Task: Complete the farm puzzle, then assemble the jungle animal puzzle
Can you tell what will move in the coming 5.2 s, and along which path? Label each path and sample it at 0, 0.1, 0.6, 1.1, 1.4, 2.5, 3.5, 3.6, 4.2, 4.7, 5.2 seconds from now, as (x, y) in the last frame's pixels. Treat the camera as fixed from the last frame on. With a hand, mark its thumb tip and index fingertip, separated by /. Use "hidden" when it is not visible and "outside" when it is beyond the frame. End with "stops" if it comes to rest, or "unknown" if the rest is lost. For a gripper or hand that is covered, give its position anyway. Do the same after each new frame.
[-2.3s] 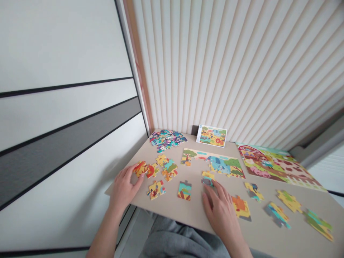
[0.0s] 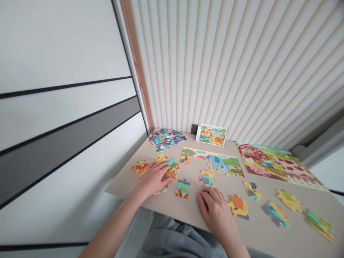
orange animal puzzle piece: (172, 172) (172, 172) (173, 172) (175, 174) (176, 172) (181, 175) (193, 162) stops
left hand: (171, 178)/(172, 168) (171, 177)/(170, 166) (172, 177)/(172, 169) (174, 178)/(175, 169) (174, 177)/(175, 170) (179, 179)/(181, 172) (183, 165)/(189, 162) (183, 165)/(190, 161) (182, 166)/(189, 162) (181, 167)/(190, 163) (182, 194)/(187, 192)
right hand: (201, 198)/(199, 199) (201, 198)/(199, 198) (201, 197)/(199, 199) (201, 197)/(199, 198) (195, 205)/(189, 194) (184, 181)/(181, 171) (200, 167)/(195, 162) (199, 167)/(194, 162) (197, 168)/(193, 164) (201, 172)/(196, 167) (212, 198)/(205, 193)

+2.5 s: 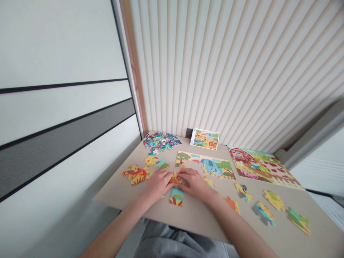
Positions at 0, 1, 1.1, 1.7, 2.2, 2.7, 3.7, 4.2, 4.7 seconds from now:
orange animal puzzle piece: (176, 180) (187, 166) (188, 165) (186, 166) (189, 167) stops
left hand: (174, 184)/(176, 176) (178, 169)/(184, 166) (178, 170)/(184, 165) (177, 170)/(184, 166) (176, 171)/(185, 167) (177, 199)/(183, 197) (175, 201)/(180, 194) (173, 201)/(179, 190) (173, 201)/(178, 191)
right hand: (179, 185)/(176, 176) (195, 171)/(190, 166) (194, 171)/(189, 166) (192, 172)/(188, 168) (196, 176)/(191, 171) (207, 202)/(200, 197) (207, 209)/(203, 211) stops

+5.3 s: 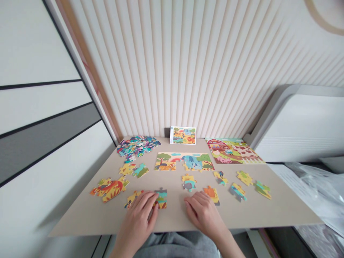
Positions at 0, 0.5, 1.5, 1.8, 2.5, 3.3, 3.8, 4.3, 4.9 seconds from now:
gray, teal and yellow edge puzzle piece: (238, 191) (238, 191) (238, 191) (238, 191) (237, 192) (221, 188) (159, 183) stops
right hand: (189, 203)/(185, 205) (189, 204)/(185, 205) (194, 207)/(189, 206) (227, 201)/(223, 196) (237, 197)/(239, 188) (222, 194)/(225, 183) (160, 189)/(157, 180) (167, 187)/(163, 182) (165, 190)/(159, 184)

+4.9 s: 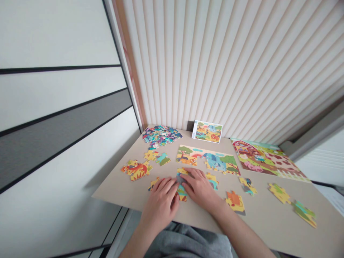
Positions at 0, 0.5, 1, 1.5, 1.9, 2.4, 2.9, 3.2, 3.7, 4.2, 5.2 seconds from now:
teal corner puzzle piece with red leaves: (182, 192) (180, 191) (178, 183) stops
gray, teal and yellow edge puzzle piece: (182, 176) (182, 176) (179, 170) stops
left hand: (176, 195)/(181, 184) (179, 195)/(181, 184) (175, 186)/(178, 177) (175, 170)/(183, 164) (177, 169)/(184, 163) (177, 168)/(181, 164) (177, 169)/(182, 165) (176, 170)/(181, 164) (177, 170)/(181, 165) (177, 170)/(181, 164) (175, 172)/(181, 163)
right hand: (185, 183)/(180, 176) (188, 178)/(182, 170) (185, 171)/(180, 168) (185, 171)/(182, 170) (186, 172)/(184, 171) (185, 172)/(183, 170) (187, 173)/(183, 169) (193, 176)/(188, 173) (247, 195)/(241, 189) (244, 194)/(237, 189) (243, 162)/(239, 154)

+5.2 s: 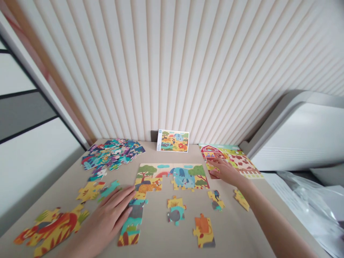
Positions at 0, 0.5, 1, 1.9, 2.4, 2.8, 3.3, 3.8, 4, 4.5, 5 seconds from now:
left hand: (129, 208)/(139, 192) (128, 209)/(138, 190) (130, 207)/(137, 193) (127, 218)/(134, 210) (131, 219)/(139, 200) (131, 216)/(139, 198) (121, 213)/(130, 209) outside/(180, 253) outside/(178, 253) stops
right hand: (212, 170)/(208, 161) (211, 170)/(206, 160) (203, 158)/(203, 151) (182, 202)/(175, 195) (180, 204)/(173, 199) (186, 196)/(179, 192) (209, 171)/(206, 171) (196, 179)/(192, 180) (194, 181)/(191, 182) (194, 182)/(190, 182) (179, 224)/(172, 206)

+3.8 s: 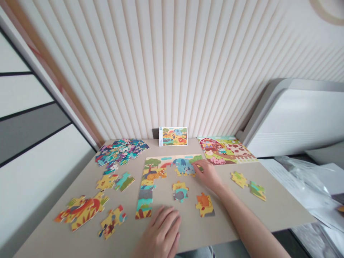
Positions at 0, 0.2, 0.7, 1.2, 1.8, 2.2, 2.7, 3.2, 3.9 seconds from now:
gray hippo puzzle piece: (180, 191) (180, 191) (180, 191) (180, 192) (172, 193) (159, 189) stops
left hand: (176, 232)/(185, 220) (176, 233)/(183, 220) (176, 233)/(184, 220) (176, 234)/(182, 221) (140, 216)/(149, 207) (142, 210)/(148, 200) (144, 210)/(149, 204) (143, 210)/(148, 203) (143, 211)/(147, 200)
right hand: (195, 165)/(192, 167) (194, 167)/(191, 168) (193, 167)/(190, 169) (183, 201)/(176, 188) (178, 200)/(170, 191) (164, 193)/(159, 188) (163, 192)/(159, 189) (165, 197)/(158, 192) (218, 202)/(213, 193)

